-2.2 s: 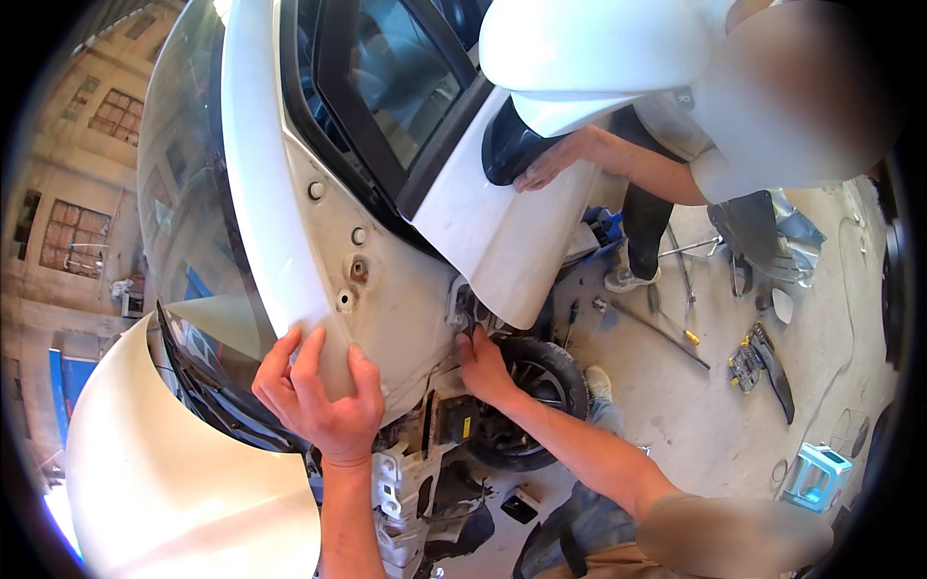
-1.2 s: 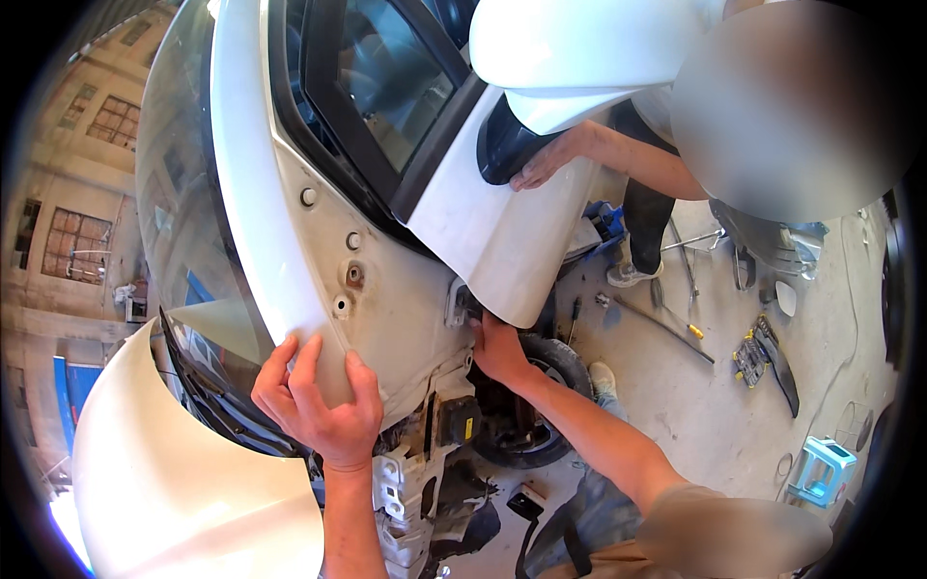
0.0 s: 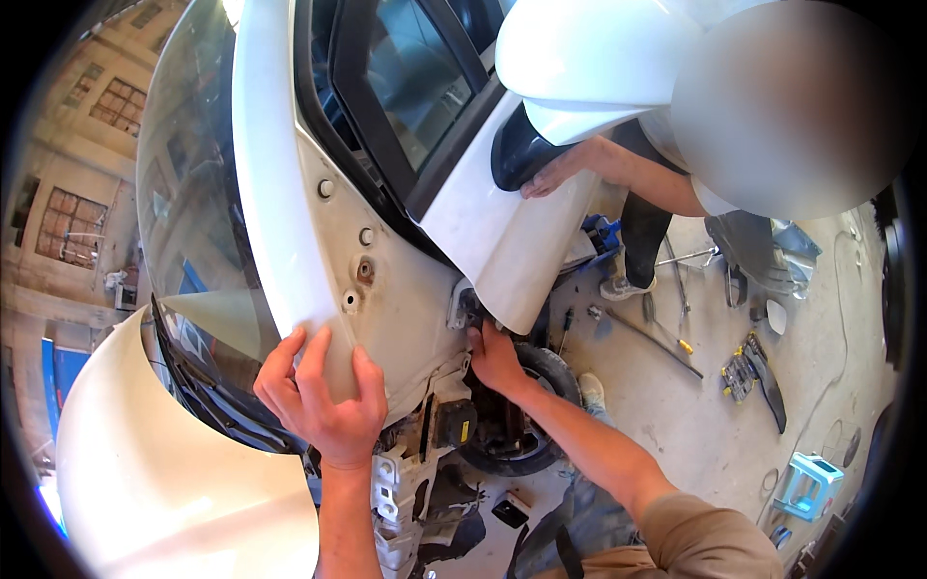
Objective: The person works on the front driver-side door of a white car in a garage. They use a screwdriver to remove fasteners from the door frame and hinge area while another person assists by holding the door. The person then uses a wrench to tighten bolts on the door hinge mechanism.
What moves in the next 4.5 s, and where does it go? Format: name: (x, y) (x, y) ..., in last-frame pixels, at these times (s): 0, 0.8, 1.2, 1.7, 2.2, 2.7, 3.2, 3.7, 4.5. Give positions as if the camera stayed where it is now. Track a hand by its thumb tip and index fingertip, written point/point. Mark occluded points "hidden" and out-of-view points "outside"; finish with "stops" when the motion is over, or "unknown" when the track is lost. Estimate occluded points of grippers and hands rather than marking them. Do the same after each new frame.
right hand: (469, 330)/(476, 319) (469, 326)/(479, 315) (469, 331)/(476, 322) (462, 340)/(464, 338) (472, 331)/(479, 312) (472, 331)/(484, 311) (469, 337)/(475, 330) (468, 337)/(477, 321) (468, 332)/(476, 313)

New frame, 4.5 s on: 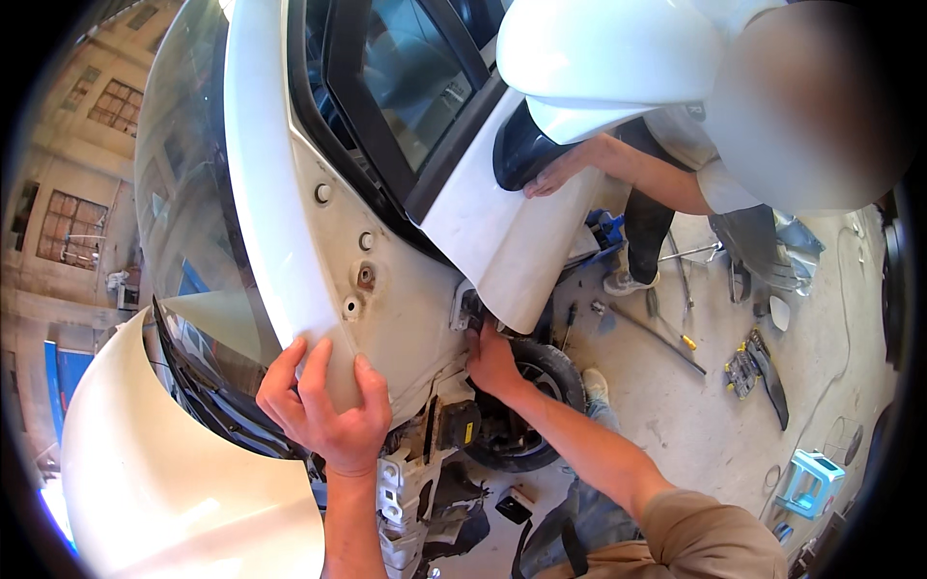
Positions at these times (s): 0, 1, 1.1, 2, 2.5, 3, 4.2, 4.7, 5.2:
metal wrench: (477, 324) (475, 331) (481, 329) (482, 342) (478, 338) (484, 327) (483, 333) (505, 364) (668, 399)
right hand: (471, 333)/(479, 315) (469, 340)/(473, 330) (474, 337)/(477, 321) (483, 349)/(480, 364) (478, 358)/(473, 379) (492, 324)/(487, 349) (478, 335)/(476, 352) (514, 369)/(519, 387) (673, 405)/(681, 421)

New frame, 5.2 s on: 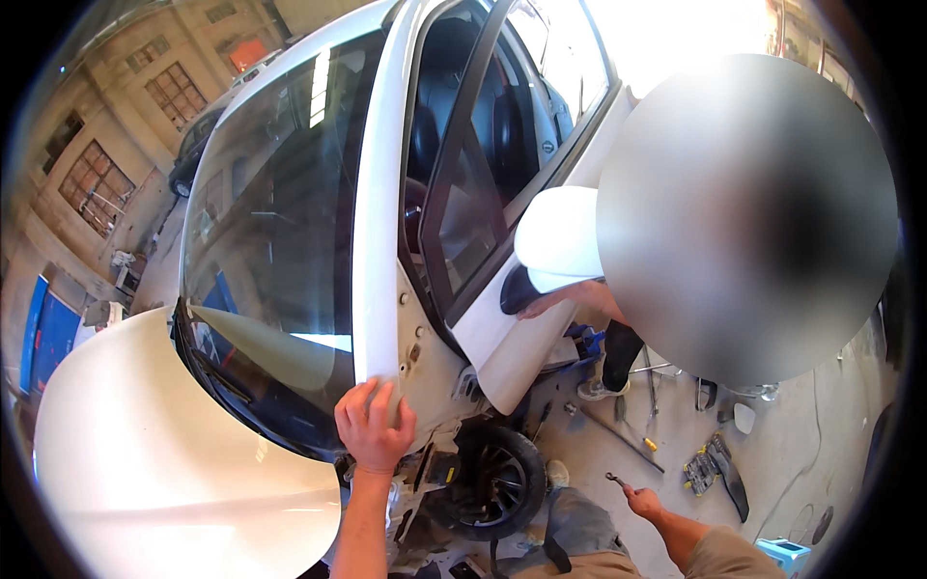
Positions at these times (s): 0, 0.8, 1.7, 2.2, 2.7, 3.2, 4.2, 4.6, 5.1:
metal wrench: (620, 483) (610, 437) (639, 467) (667, 548) hidden hidden (698, 458) (690, 455) (677, 450)
left hand: (397, 402)/(386, 387) (398, 403)/(386, 389) (395, 400)/(385, 386) (396, 398)/(386, 381) (511, 527)/(506, 517) (563, 554)/(560, 553) (629, 472)/(623, 470) (582, 476)/(577, 474) (570, 525)/(567, 526)
right hand: (623, 488)/(630, 503) (614, 443)/(617, 459) (641, 477)/(636, 494) (657, 555)/(653, 560) (676, 510)/(669, 523) (710, 487)/(707, 503) (698, 473)/(700, 474) (688, 453)/(696, 457) (685, 455)/(689, 467)

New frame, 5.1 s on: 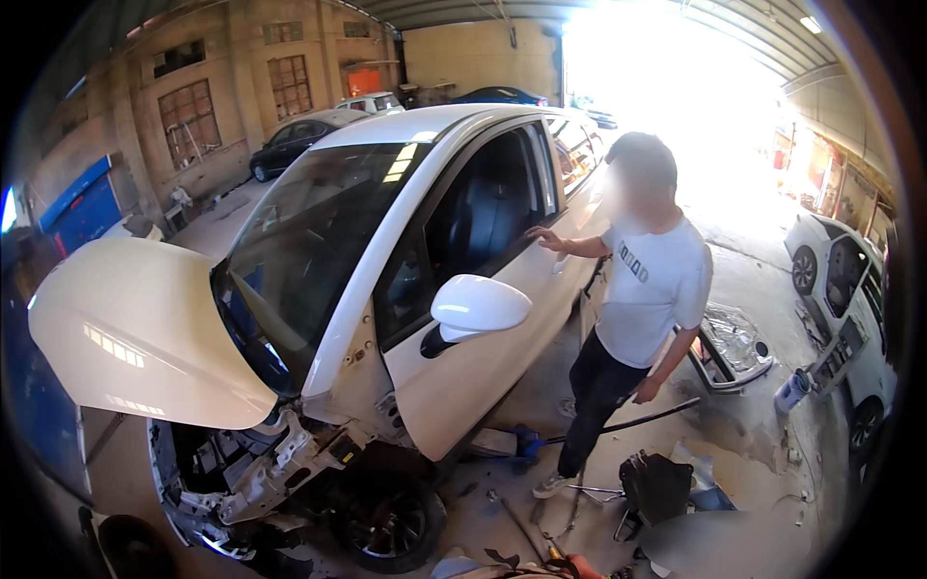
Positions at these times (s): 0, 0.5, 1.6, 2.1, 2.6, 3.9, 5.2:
metal wrench: (558, 550) hidden (606, 569) outside (487, 560) (411, 459) (416, 454)
left hand: (432, 570)/(431, 572) outside outside outside outside (393, 468)/(397, 464) (413, 460)/(405, 461)
right hand: (563, 558)/(564, 570) outside outside outside (488, 567)/(490, 576) (401, 460)/(394, 465) (390, 459)/(386, 456)

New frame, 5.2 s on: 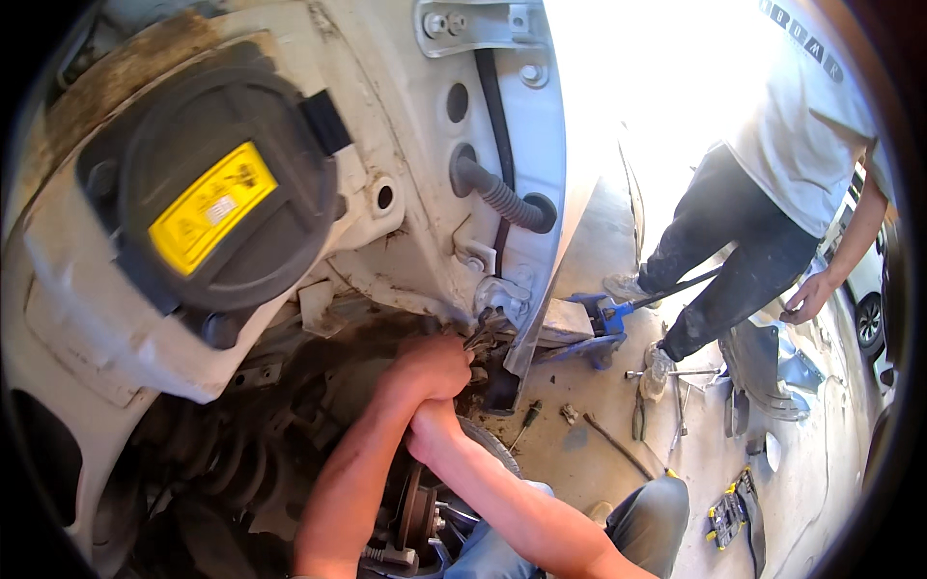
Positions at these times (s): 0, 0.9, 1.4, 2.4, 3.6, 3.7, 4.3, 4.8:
metal wrench: (472, 342) (497, 347) (479, 346) (476, 338) (485, 338) (481, 331) (475, 323) (477, 320)
left hand: (471, 356)/(446, 367) (493, 369)/(485, 355) (491, 353)/(482, 371) (476, 348)/(457, 360) (490, 351)/(483, 355) (488, 348)/(480, 357) (473, 327)/(456, 344) (470, 332)/(448, 357)
right hand: (409, 368)/(398, 364) (446, 390)/(446, 378) (435, 383)/(429, 394) (412, 392)/(411, 394) (445, 405)/(442, 421) (438, 403)/(435, 420) (392, 368)/(388, 365) (391, 375)/(382, 377)

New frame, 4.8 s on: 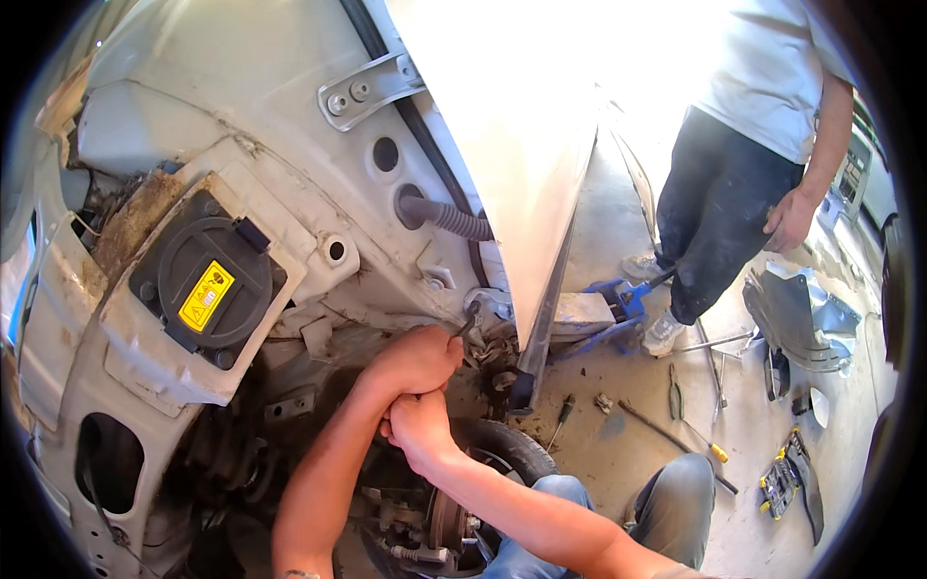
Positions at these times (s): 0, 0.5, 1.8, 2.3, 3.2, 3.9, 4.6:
metal wrench: (462, 331) (472, 337) (469, 334) (491, 345) (466, 340) (486, 344) (516, 438)
left hand: (458, 343)/(445, 368) (467, 357)/(457, 374) (476, 336)/(469, 359) (495, 356)/(484, 360) (476, 340)/(459, 365) (489, 353)/(485, 358) (497, 410)/(491, 401)
right hand: (393, 391)/(384, 394) (419, 411)/(414, 407) (417, 398)/(409, 424) (455, 405)/(451, 399) (414, 395)/(403, 411) (467, 396)/(478, 387) (513, 426)/(507, 427)

